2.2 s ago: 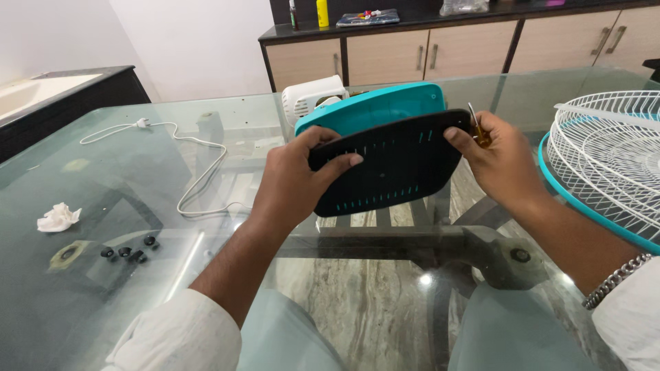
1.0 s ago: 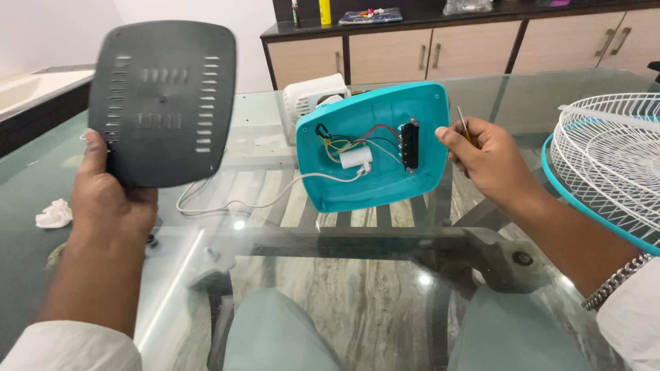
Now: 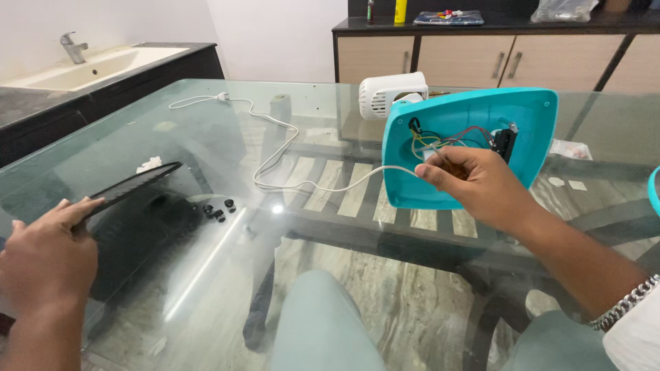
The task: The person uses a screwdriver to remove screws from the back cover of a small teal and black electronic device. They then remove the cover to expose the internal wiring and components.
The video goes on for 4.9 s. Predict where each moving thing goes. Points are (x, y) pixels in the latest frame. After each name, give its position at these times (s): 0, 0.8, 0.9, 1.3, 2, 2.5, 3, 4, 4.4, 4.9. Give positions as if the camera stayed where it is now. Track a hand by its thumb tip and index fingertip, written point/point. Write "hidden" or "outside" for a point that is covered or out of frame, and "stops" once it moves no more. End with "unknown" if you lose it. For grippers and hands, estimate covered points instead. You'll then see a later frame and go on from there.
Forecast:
black vented base cover: (124, 191) (215, 188) (257, 216) (296, 263) (280, 261) (280, 261) (280, 261) (251, 250) (206, 238) (194, 240)
yellow-handled screwdriver: (452, 166) (411, 177) (417, 216) (382, 228) (353, 237) (355, 238) (358, 235) (373, 224) stops
bunch of black rubber feet and screws: (218, 210) (218, 210) (218, 210) (218, 210) (213, 205) (206, 199) (272, 230) (193, 229) stops
left hand: (77, 223)/(91, 211) (146, 211)/(155, 212) (190, 228)/(198, 229) (213, 280)/(259, 255) (233, 213)/(232, 199) (217, 204)/(218, 196) (295, 248)/(300, 239) (202, 217)/(203, 209) (156, 216)/(153, 210) (214, 222)/(218, 211)
right hand: (423, 172)/(425, 181) (393, 173)/(382, 180) (380, 183)/(376, 192) (361, 268)/(362, 236) (329, 270)/(334, 242) (328, 272)/(335, 244) (331, 272)/(339, 243) (347, 260)/(359, 239) (344, 259)/(357, 244) (344, 254)/(357, 242)

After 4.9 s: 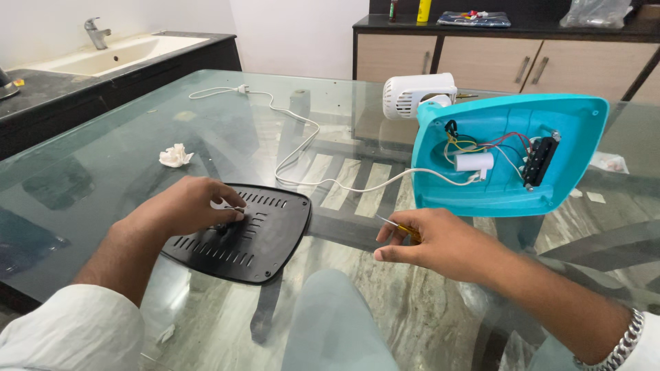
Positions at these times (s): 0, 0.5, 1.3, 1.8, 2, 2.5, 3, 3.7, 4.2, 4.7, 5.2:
yellow-handled screwdriver: (404, 230) (403, 229) (356, 204) (363, 203) (362, 207) (365, 199) (368, 192) (366, 191) (357, 187) stops
small black rubber foot: hidden hidden (248, 213) (320, 200) (320, 205) (331, 183) (335, 174) (333, 175) (320, 163) stops
left hand: (238, 217)/(242, 206) (233, 213)/(244, 206) (235, 218)/(248, 210) (313, 211)/(317, 199) (315, 212)/(324, 195) (243, 211)/(243, 196) (237, 216)/(245, 205) (241, 206)/(243, 189) (313, 168)/(302, 142) (318, 166)/(307, 143) (317, 164)/(307, 149)
right hand: (372, 257)/(383, 245) (370, 255)/(382, 245) (333, 230)/(339, 226) (327, 199)/(320, 197) (328, 203)/(322, 202) (338, 184)/(338, 181) (343, 176)/(344, 173) (339, 172)/(339, 172) (331, 162)/(330, 163) stops

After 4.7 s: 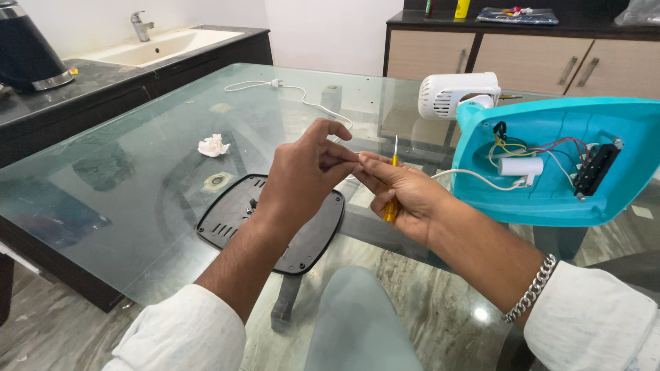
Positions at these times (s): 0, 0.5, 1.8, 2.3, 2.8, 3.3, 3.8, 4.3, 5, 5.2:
yellow-handled screwdriver: (393, 183) (392, 183) (408, 178) (412, 178) (412, 179) (411, 180) (435, 196) (558, 214) outside outside
left hand: (354, 161)/(344, 138) (354, 159)/(345, 144) (368, 163)/(363, 137) (373, 161)/(365, 135) (372, 164)/(364, 134) (368, 165)/(371, 144) (299, 187)/(300, 182) (268, 195)/(272, 189) (468, 110)/(457, 89) (577, 123)/(582, 81)
right hand: (369, 159)/(363, 158) (371, 158)/(361, 159) (379, 158)/(372, 157) (384, 157)/(378, 157) (386, 161)/(377, 162) (381, 161)/(374, 163) (405, 173)/(401, 177) (578, 162)/(570, 164) outside/(637, 170) outside/(650, 172)

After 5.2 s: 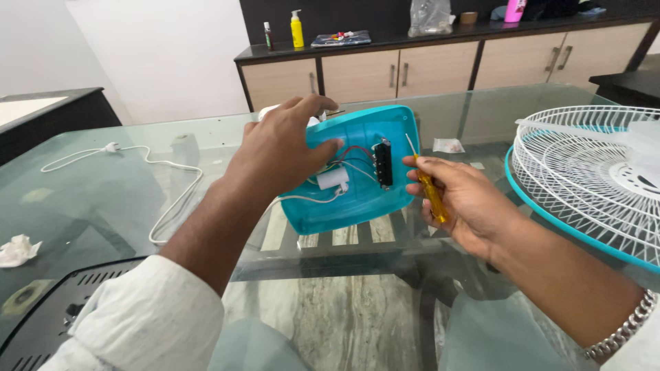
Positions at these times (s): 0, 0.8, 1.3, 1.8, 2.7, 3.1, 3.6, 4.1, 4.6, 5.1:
yellow-handled screwdriver: (427, 183) (418, 183) (418, 182) (412, 182) (426, 162) (430, 177) (433, 173) (421, 161) (429, 181) (427, 164)
teal table fan body with white motor: (351, 169) (355, 175) (355, 175) (353, 174) (361, 177) stops
small silver switch screw: (384, 139) (384, 139) (387, 146) (386, 145) (395, 145) stops
left hand: (337, 147)/(330, 111) (357, 138)/(373, 107) (355, 143)/(370, 109) (356, 145)/(371, 107) (362, 141)/(378, 106) (364, 149)/(381, 104) (363, 151)/(382, 104) (360, 153)/(378, 106) stops
right hand: (425, 160)/(408, 164) (411, 160)/(395, 168) (409, 159)/(398, 166) (406, 161)/(394, 164) (416, 162)/(414, 149) (424, 162)/(407, 163) (421, 151)/(408, 152) (417, 167)/(422, 154) (416, 161)/(399, 161) (415, 169)/(411, 149)

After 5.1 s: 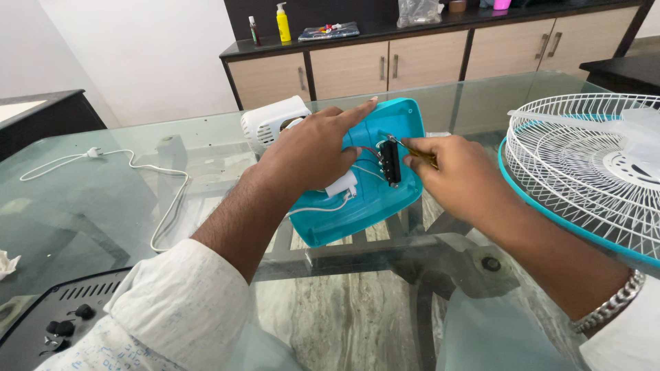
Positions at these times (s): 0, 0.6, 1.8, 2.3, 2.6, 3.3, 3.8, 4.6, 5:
yellow-handled screwdriver: (424, 157) (434, 169) (426, 156) (442, 135) (473, 149) (481, 167) (463, 172) (452, 177) (435, 183)
teal table fan body with white motor: (357, 171) (357, 171) (356, 171) (358, 170) (359, 172) (344, 169) stops
small silver switch screw: (391, 137) (391, 138) (391, 137) hidden hidden hidden hidden hidden (315, 253)
left hand: (354, 153)/(373, 95) (356, 158)/(372, 99) (356, 159)/(370, 98) (357, 158)/(371, 96) (367, 151)/(385, 94) outside/(558, 341) (448, 301)/(470, 295) (333, 246)/(334, 242) (317, 260)/(318, 252)
right hand: (411, 162)/(406, 141) (419, 155)/(409, 146) (408, 166)/(399, 153) (432, 144)/(437, 128) (453, 152)/(452, 169) (466, 165)/(464, 190) (454, 175)/(444, 189) (419, 188)/(427, 177) (407, 193)/(410, 186)

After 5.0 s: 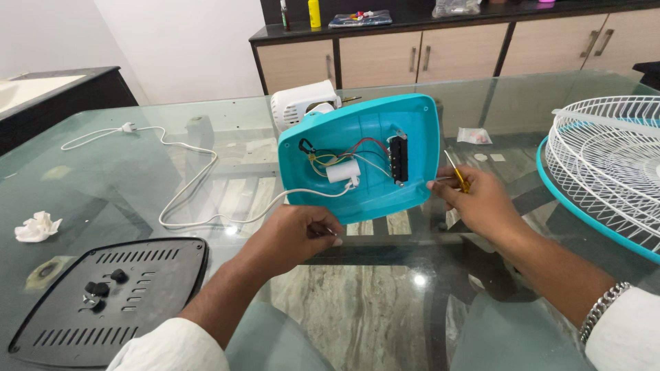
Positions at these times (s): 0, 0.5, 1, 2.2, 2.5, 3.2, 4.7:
yellow-handled screwdriver: (460, 177) (459, 174) (460, 169) (459, 169) (474, 168) (432, 222) (428, 223)
small silver switch screw: (334, 235) (243, 238) (209, 248) hidden hidden hidden hidden
left hand: (336, 242)/(337, 235) (242, 244)/(245, 234) (209, 253)/(209, 242) (171, 258)/(169, 243) (206, 211)/(203, 198) (374, 122)/(376, 81) (392, 159)/(364, 103)
right hand: (430, 185)/(433, 179) (432, 183)/(434, 179) (425, 181)/(434, 174) (425, 177)/(437, 175) (475, 155)/(463, 164) (423, 201)/(405, 206) (423, 203)/(400, 204)

